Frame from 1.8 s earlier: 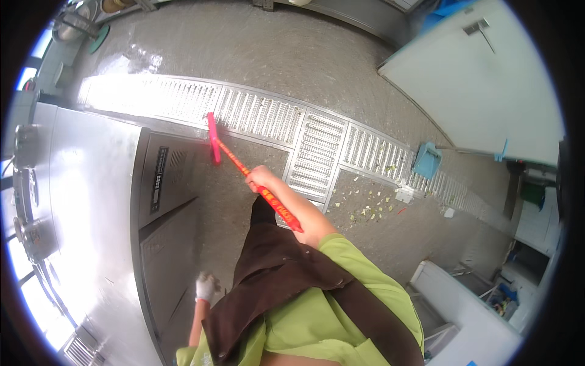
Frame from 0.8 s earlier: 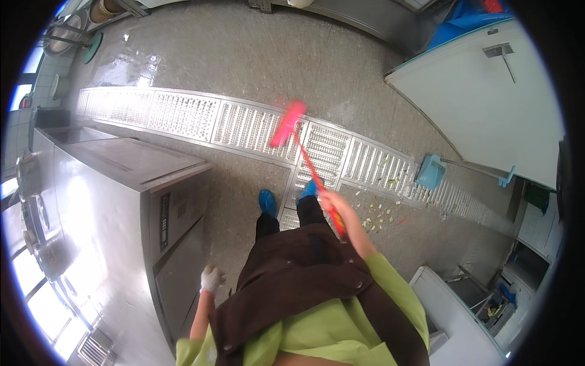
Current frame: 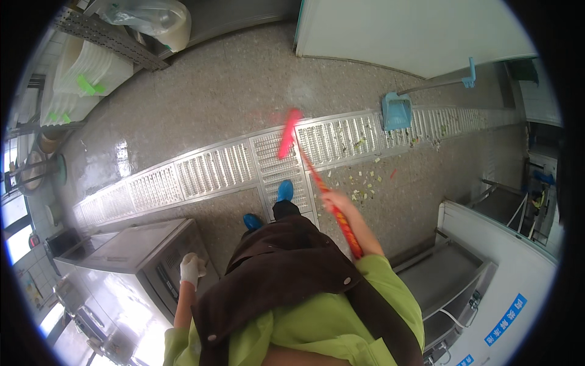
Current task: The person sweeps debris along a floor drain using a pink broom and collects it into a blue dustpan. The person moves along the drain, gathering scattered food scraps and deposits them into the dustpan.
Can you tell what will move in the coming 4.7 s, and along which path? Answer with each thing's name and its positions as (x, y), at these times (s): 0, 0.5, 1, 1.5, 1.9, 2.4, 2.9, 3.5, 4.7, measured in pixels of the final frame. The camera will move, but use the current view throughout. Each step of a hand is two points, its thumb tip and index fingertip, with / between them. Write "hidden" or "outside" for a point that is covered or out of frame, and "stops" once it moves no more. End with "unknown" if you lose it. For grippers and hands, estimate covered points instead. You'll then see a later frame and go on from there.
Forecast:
pink broom with red handle: (304, 158) (269, 147) (230, 156) (250, 122) (256, 96) (389, 160) (337, 242) (381, 211) (364, 201)
blue long-handled dustpan: (397, 111) (397, 111) (397, 111) (397, 111) (397, 111) (397, 111) (397, 111) (397, 111) (400, 99)
left hand: (197, 259)/(197, 254) (204, 254)/(205, 251) (172, 251)/(174, 248) (182, 236)/(184, 233) (168, 216)/(171, 215) (245, 112)/(243, 116) (333, 72)/(332, 73) (466, 76)/(482, 82) (433, 45)/(432, 44)
right hand: (321, 196)/(325, 198) (298, 202)/(298, 199) (258, 196)/(262, 196) (268, 167)/(270, 168) (266, 120)/(270, 127) (376, 203)/(375, 204) (306, 231)/(303, 235) (354, 188)/(350, 190) (347, 160)/(344, 163)

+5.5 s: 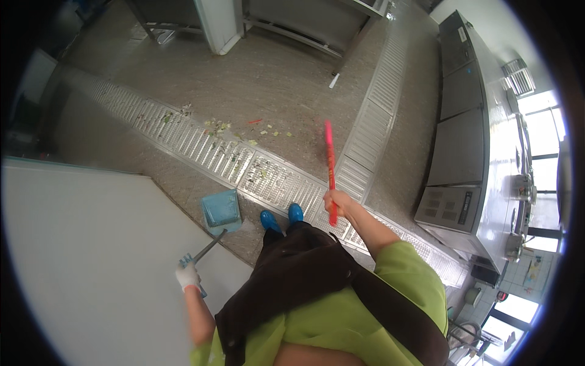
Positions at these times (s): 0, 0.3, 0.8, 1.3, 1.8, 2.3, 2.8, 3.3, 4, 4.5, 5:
pink broom with red handle: (331, 162) (259, 155) (290, 156) (330, 211) (257, 168) (277, 191) (276, 176) (229, 137) (232, 132) (226, 153) (235, 133)
blue long-handled dustpan: (222, 212) (223, 211) (229, 220) (246, 234) (249, 232) (247, 232) (249, 229) (247, 232) (247, 231) (247, 235) (241, 220)
pile of vegetable scraps: (224, 134) (224, 134) (224, 134) (224, 134) (224, 134) (224, 134) (224, 134) (197, 115) (188, 119) stops
left hand: (192, 262)/(190, 262) (193, 261)/(192, 262) (239, 286)/(235, 287) (264, 300)/(260, 298) (261, 301)/(258, 300) (260, 299)/(257, 301) (260, 296)/(257, 298) (257, 284)/(254, 288) (272, 282)/(267, 285) (269, 283)/(266, 286) (246, 276)/(244, 277)
right hand: (321, 196)/(325, 196) (253, 182)/(257, 183) (342, 215)/(346, 217) (380, 234)/(380, 233) (314, 208)/(319, 212) (340, 222)/(343, 222) (349, 208)/(349, 204) (291, 158)/(288, 156) (294, 154)/(288, 149) (281, 161)/(275, 158) (310, 145)/(305, 139)

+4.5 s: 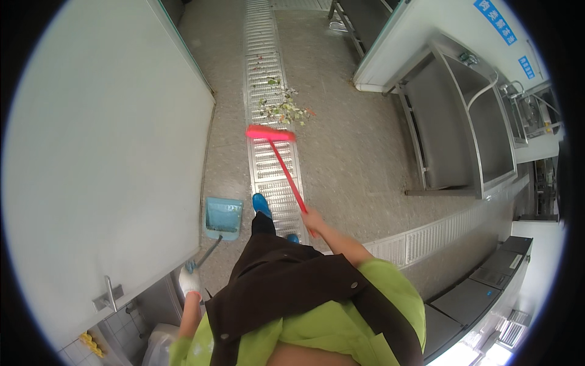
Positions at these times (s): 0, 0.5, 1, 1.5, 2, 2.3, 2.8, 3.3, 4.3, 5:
pink broom with red handle: (279, 158) (301, 153) (286, 81) (277, 92) (281, 101) (291, 121) (282, 104) (249, 103) (306, 61) (276, 45)
blue long-handled dustpan: (223, 219) (223, 191) (241, 151) (242, 140) (240, 138) (239, 139) (230, 149) (214, 156) (231, 58) (231, 64)
pile of vegetable scraps: (284, 109) (284, 109) (277, 68) (267, 71) stops
left hand: (194, 268)/(190, 266) (187, 246)/(185, 244) (191, 197)/(188, 201) (200, 183)/(197, 189) (198, 178)/(195, 186) (200, 181)/(196, 186) (194, 200)/(190, 201) (191, 204)/(187, 202) (193, 83)/(189, 87) (186, 75)/(183, 80)
right hand: (303, 211)/(303, 204) (334, 225)/(336, 216) (314, 134)/(312, 131) (312, 136)/(312, 138) (311, 141)/(313, 144) (325, 170)/(328, 171) (290, 143)/(290, 149) (273, 132)/(277, 130) (339, 97)/(343, 98) (257, 49)/(259, 49)

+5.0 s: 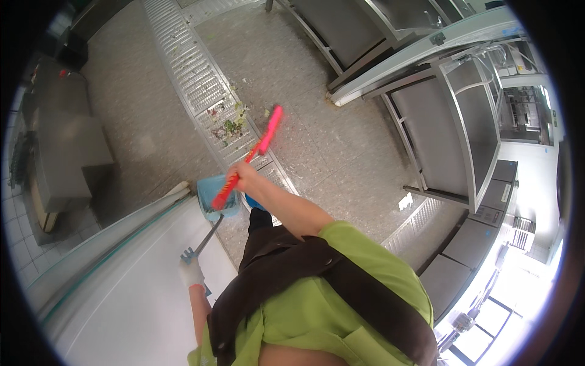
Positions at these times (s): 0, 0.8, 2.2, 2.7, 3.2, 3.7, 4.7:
pink broom with red handle: (258, 148) (267, 113) (260, 183) (244, 149) (215, 114) (208, 111) (135, 156)
blue long-handled dustpan: (218, 198) (214, 191) (217, 199) (213, 200) (209, 199) (206, 191) (176, 178)
pile of vegetable scraps: (229, 126) (229, 126) (229, 126) (229, 126) (196, 74) (201, 78) (201, 78)
left hand: (193, 257)/(193, 259) (192, 255)/(190, 253) (193, 259)/(190, 260) (191, 257)/(187, 258) (191, 255)/(189, 257) (196, 253)/(195, 254) (205, 244)/(202, 246)
right hand: (237, 167)/(241, 168) (233, 121)/(234, 122) (321, 263)/(326, 271) (302, 225)/(310, 232) (269, 175)/(275, 180) (261, 153)/(272, 165) (159, 153)/(161, 146)

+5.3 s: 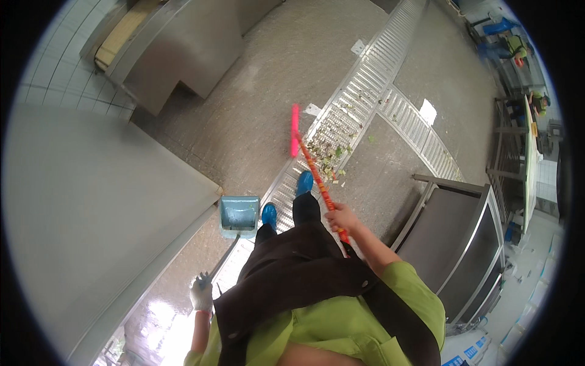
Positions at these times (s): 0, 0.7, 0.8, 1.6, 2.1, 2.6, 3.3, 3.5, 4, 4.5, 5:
pink broom with red handle: (308, 157) (360, 122) (370, 129) (340, 183) (345, 188) (361, 140) (287, 174) (280, 173) (319, 146) (349, 127) (334, 156)
blue long-handled dustpan: (239, 217) (291, 137) (296, 121) (308, 77) (304, 79) (307, 78) (299, 94) (303, 98) (304, 90) (303, 87) (301, 92)
pile of vegetable scraps: (326, 156) (326, 156) (326, 156) (326, 156) (326, 156) (326, 156) (326, 156) (326, 156) (326, 156) (378, 108) (383, 114)
left hand: (209, 279)/(207, 278) (225, 192)/(221, 188) (225, 170)/(221, 166) (255, 52)/(253, 52) (251, 45)/(251, 45) (256, 43)/(256, 42) (241, 60)/(242, 59) (251, 52)/(251, 50) (255, 40)/(255, 39) (254, 38)/(254, 37) (239, 59)/(239, 56)
right hand: (325, 214)/(326, 211) (372, 174)/(375, 176) (379, 191)/(380, 192) (325, 162)/(325, 168) (304, 192)/(304, 197) (312, 160)/(313, 168) (207, 246)/(204, 252) (219, 225)/(214, 231) (251, 198)/(244, 206) (291, 174)/(289, 176) (285, 193)/(279, 198)

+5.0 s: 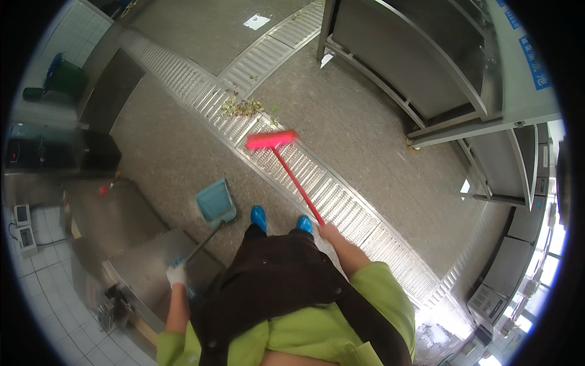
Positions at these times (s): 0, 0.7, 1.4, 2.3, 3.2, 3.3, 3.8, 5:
pink broom with red handle: (285, 166) (258, 125) (243, 105) (200, 116) (179, 104) (187, 87) (148, 101) (192, 50)
blue long-handled dustpan: (216, 203) (200, 196) (192, 186) (163, 138) (157, 152) (156, 152) (150, 144) (152, 68)
pile of vegetable scraps: (242, 108) (234, 100) (229, 78) stops
left hand: (184, 261)/(182, 260) (170, 253)/(170, 253) (162, 246)/(161, 242) (136, 199)/(136, 200) (144, 202)/(147, 206) (145, 202)/(148, 205) (137, 195)/(138, 196) (119, 105)/(117, 107)
right hand: (315, 223)/(321, 227) (290, 163)/(298, 170) (264, 142)/(271, 158) (235, 138)/(237, 138) (205, 103)/(207, 101) (209, 90)/(211, 89) (168, 97)/(170, 94) (206, 59)/(208, 57)

